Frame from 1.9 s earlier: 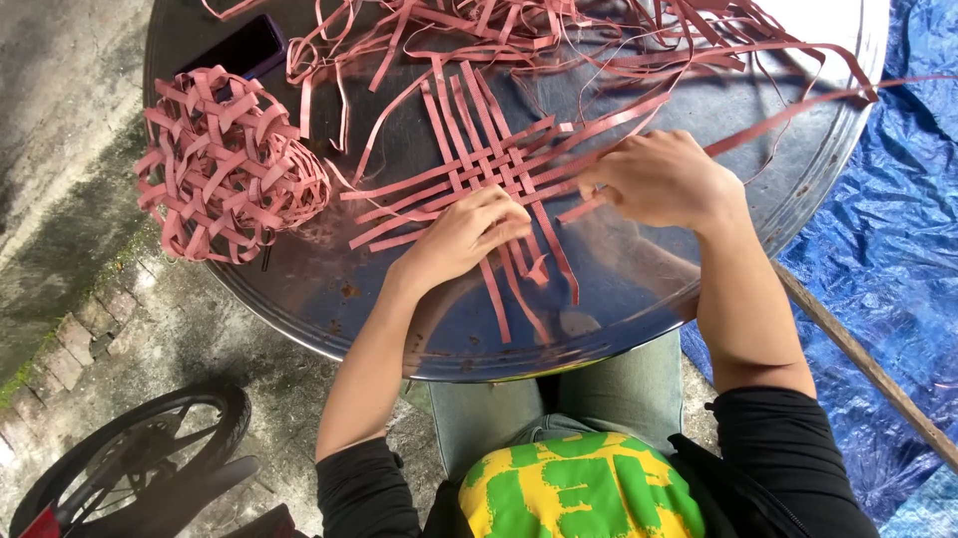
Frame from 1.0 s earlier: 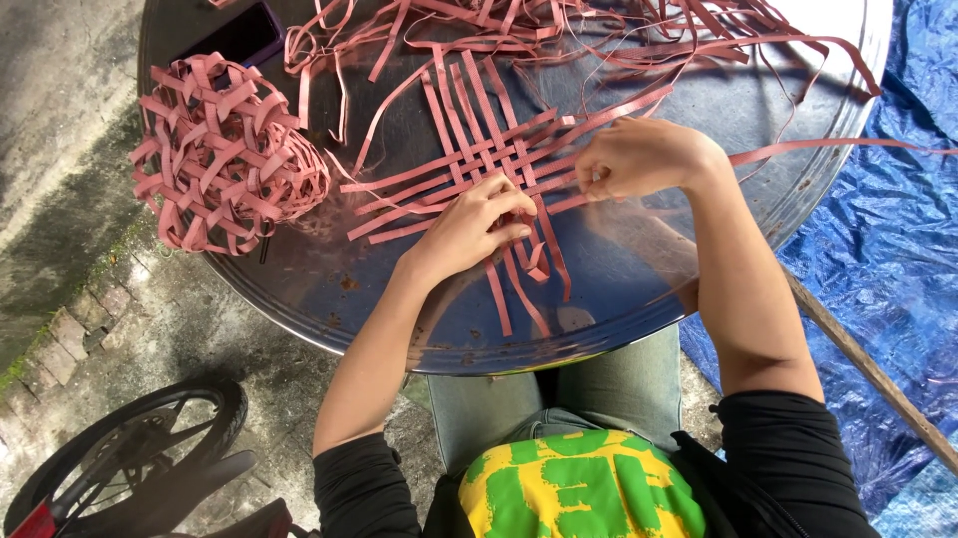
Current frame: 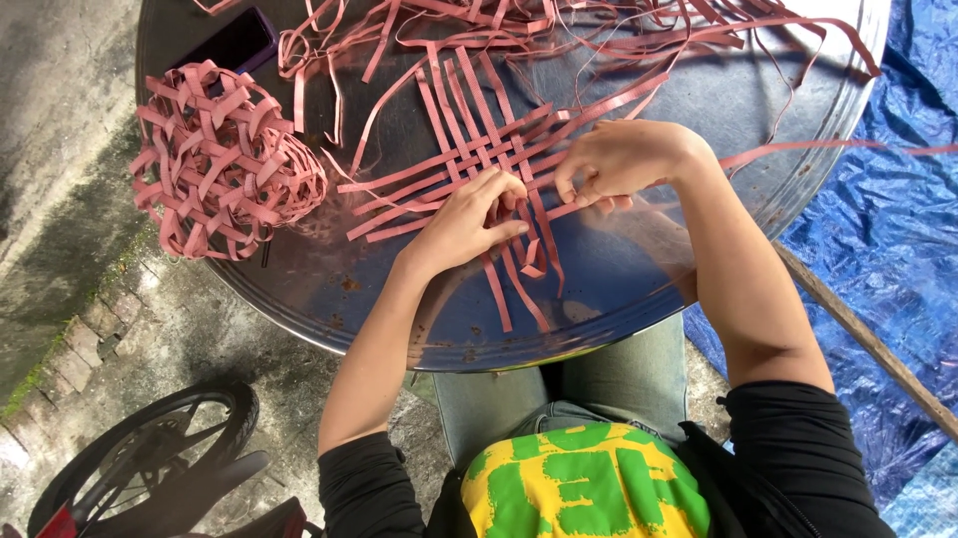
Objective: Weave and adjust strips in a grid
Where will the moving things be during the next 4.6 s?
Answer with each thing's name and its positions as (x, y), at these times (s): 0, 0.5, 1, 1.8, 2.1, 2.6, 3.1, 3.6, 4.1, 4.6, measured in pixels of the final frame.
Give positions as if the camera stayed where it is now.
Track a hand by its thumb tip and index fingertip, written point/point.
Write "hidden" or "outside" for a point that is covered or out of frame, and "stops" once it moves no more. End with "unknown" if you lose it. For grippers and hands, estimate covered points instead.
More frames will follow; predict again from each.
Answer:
long pink strip: (739, 158) (741, 176) (745, 178) (717, 226) (753, 212) (714, 200) (706, 212) (707, 231) (710, 234) (723, 195)
right hand: (584, 207)/(577, 212) (584, 200)/(571, 206) (581, 191)/(571, 197) (580, 200)/(567, 195) (594, 234)/(575, 225) (581, 222)/(586, 223) (578, 214)/(579, 209) (578, 219)/(581, 207) (579, 216)/(579, 207) (563, 220)/(563, 220)

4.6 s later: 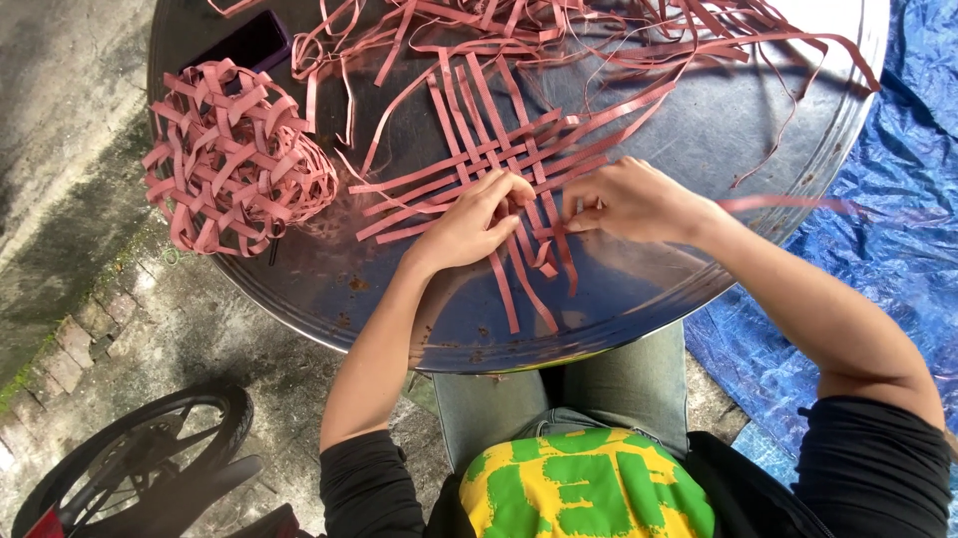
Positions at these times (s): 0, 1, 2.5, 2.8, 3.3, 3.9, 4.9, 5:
long pink strip: (724, 206) (727, 195) (732, 201) (721, 213) (724, 220) (708, 208) (680, 214) (678, 214)
right hand: (568, 228)/(568, 227) (575, 220)/(578, 219) (570, 226)/(573, 221) (571, 225)/(571, 221) (601, 237)/(589, 218) (594, 228)/(591, 221) (522, 247)/(526, 240) (528, 247)/(531, 237)

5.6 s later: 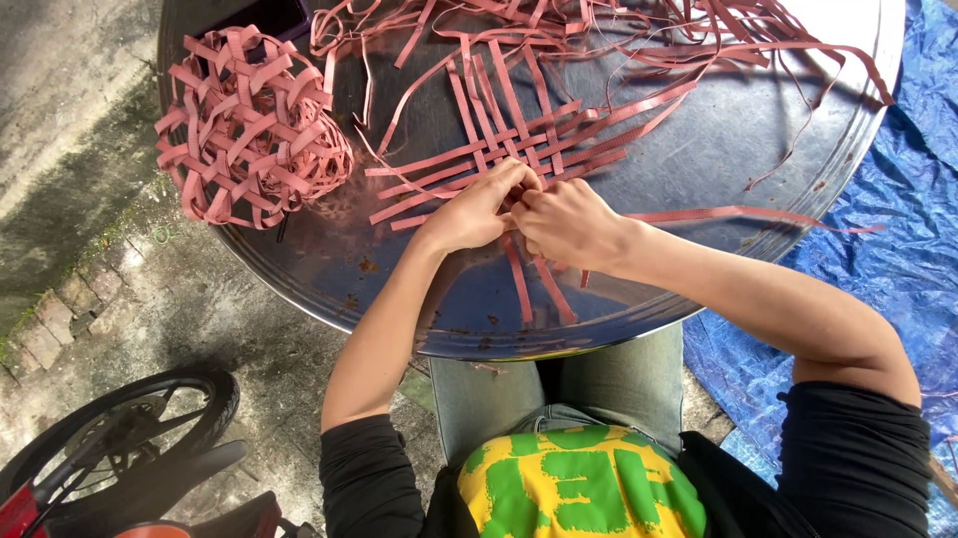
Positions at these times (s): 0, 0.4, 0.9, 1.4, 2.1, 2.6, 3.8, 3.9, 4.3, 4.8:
long pink strip: (674, 215) (659, 202) (615, 220) (602, 210) (601, 217) (584, 220) (550, 217) (546, 220) (533, 222) (536, 220)
left hand: (520, 221)/(534, 197) (515, 217)/(531, 203) (524, 232)/(535, 210) (520, 239)/(536, 213) (540, 205)/(537, 214) (543, 226)/(539, 217) (532, 234)/(547, 207) (527, 241)/(534, 185) (506, 255)/(504, 174) (503, 245)/(508, 175)
right hand: (540, 237)/(537, 221) (519, 234)/(526, 236) (628, 224)/(647, 210) (620, 206)/(626, 201) (640, 206)/(643, 213) (646, 209)/(656, 215) (576, 211)/(556, 184) (575, 214)/(555, 187) (561, 224)/(556, 187) (558, 226)/(557, 188)

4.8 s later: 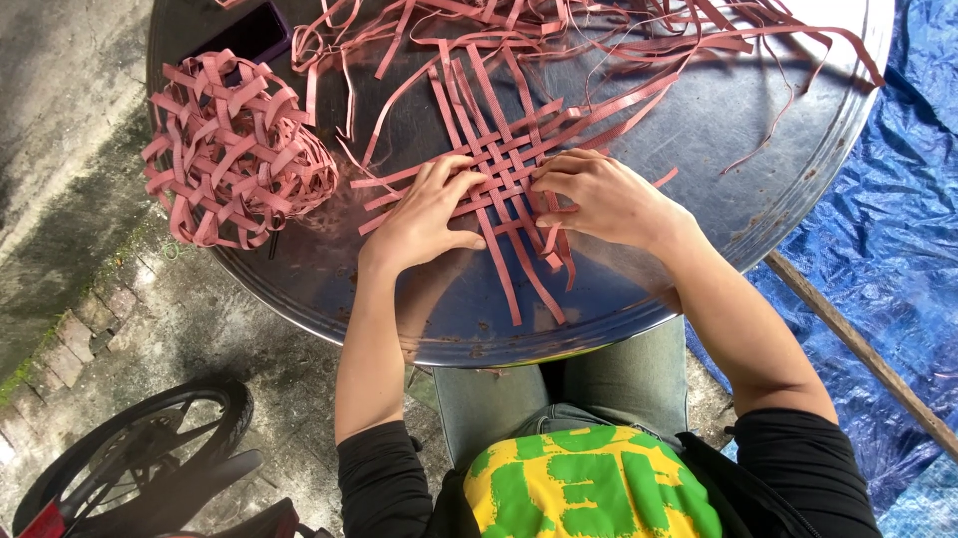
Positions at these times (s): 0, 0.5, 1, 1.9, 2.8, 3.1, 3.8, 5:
long pink strip: (516, 224) (520, 211) (520, 204) (523, 202) (520, 203) (520, 204) (518, 206) (509, 209)
left hand: (485, 251)/(486, 181) (484, 239)/(488, 182) (481, 232)/(489, 182) (515, 230)/(497, 161) (505, 229)/(501, 207) (506, 229)/(500, 208) (499, 227)/(499, 205) (458, 176)/(497, 137)
right hand: (537, 230)/(536, 192) (537, 207)/(536, 190) (537, 198)/(537, 192) (537, 194)/(539, 188) (545, 203)/(542, 193) (542, 203)/(539, 191) (541, 206)/(539, 193) (529, 222)/(533, 191)

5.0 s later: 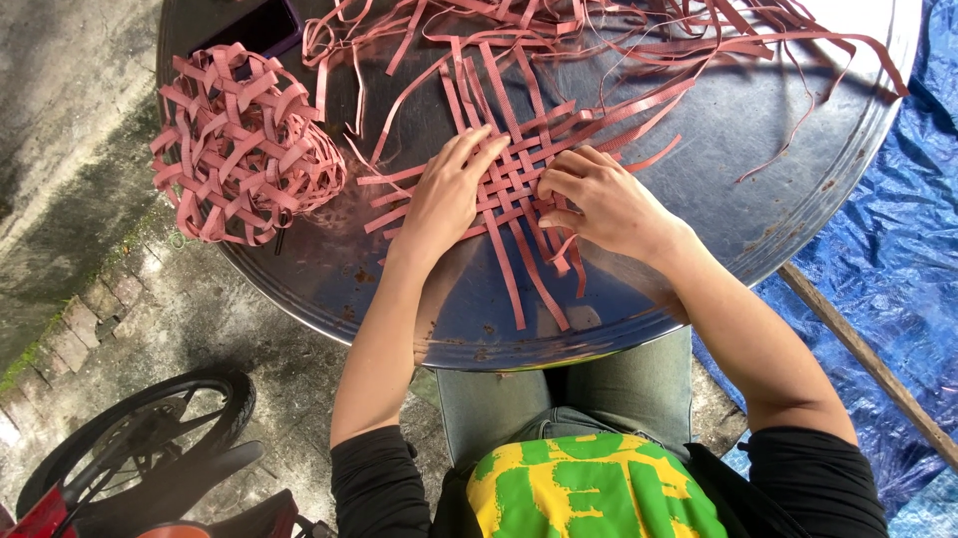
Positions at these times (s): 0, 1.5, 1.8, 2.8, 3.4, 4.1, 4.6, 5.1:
left hand: (467, 178)/(508, 140) (483, 177)/(493, 138) (464, 176)/(484, 136) (465, 177)/(473, 121) (474, 176)/(455, 142) (483, 190)/(470, 146) (472, 184)/(455, 131) (494, 173)/(529, 139)
right hand: (538, 227)/(542, 196) (531, 207)/(485, 219) (530, 217)/(476, 242) (512, 228)/(494, 249) (512, 244)/(494, 241) (521, 257)/(493, 238) (521, 252)/(486, 219) (555, 166)/(559, 161)

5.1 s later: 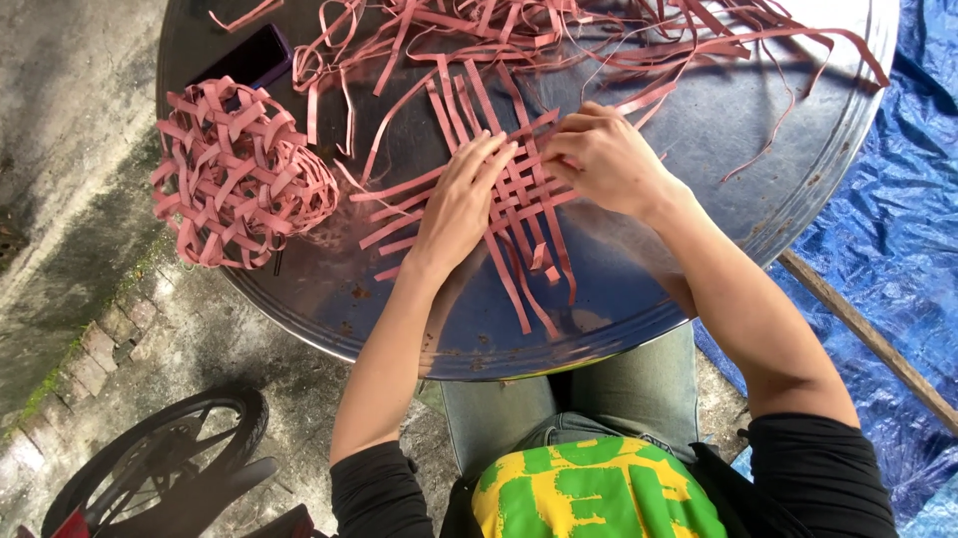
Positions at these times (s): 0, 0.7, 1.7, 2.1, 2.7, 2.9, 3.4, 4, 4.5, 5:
left hand: (484, 181)/(515, 146) (493, 188)/(515, 152) (444, 172)/(461, 169) (476, 175)/(492, 146) (483, 181)/(499, 130) (483, 180)/(497, 132) (480, 172)/(494, 122) (509, 223)/(462, 153) (511, 225)/(462, 159) (493, 200)/(455, 137)
right hand: (543, 171)/(547, 166) (544, 188)/(535, 186) (535, 173)/(527, 154) (528, 183)/(516, 170) (530, 184)/(519, 173) (531, 183)/(519, 173) (529, 182)/(519, 168) (506, 187)/(514, 132) (504, 188)/(518, 138) (531, 162)/(524, 118)

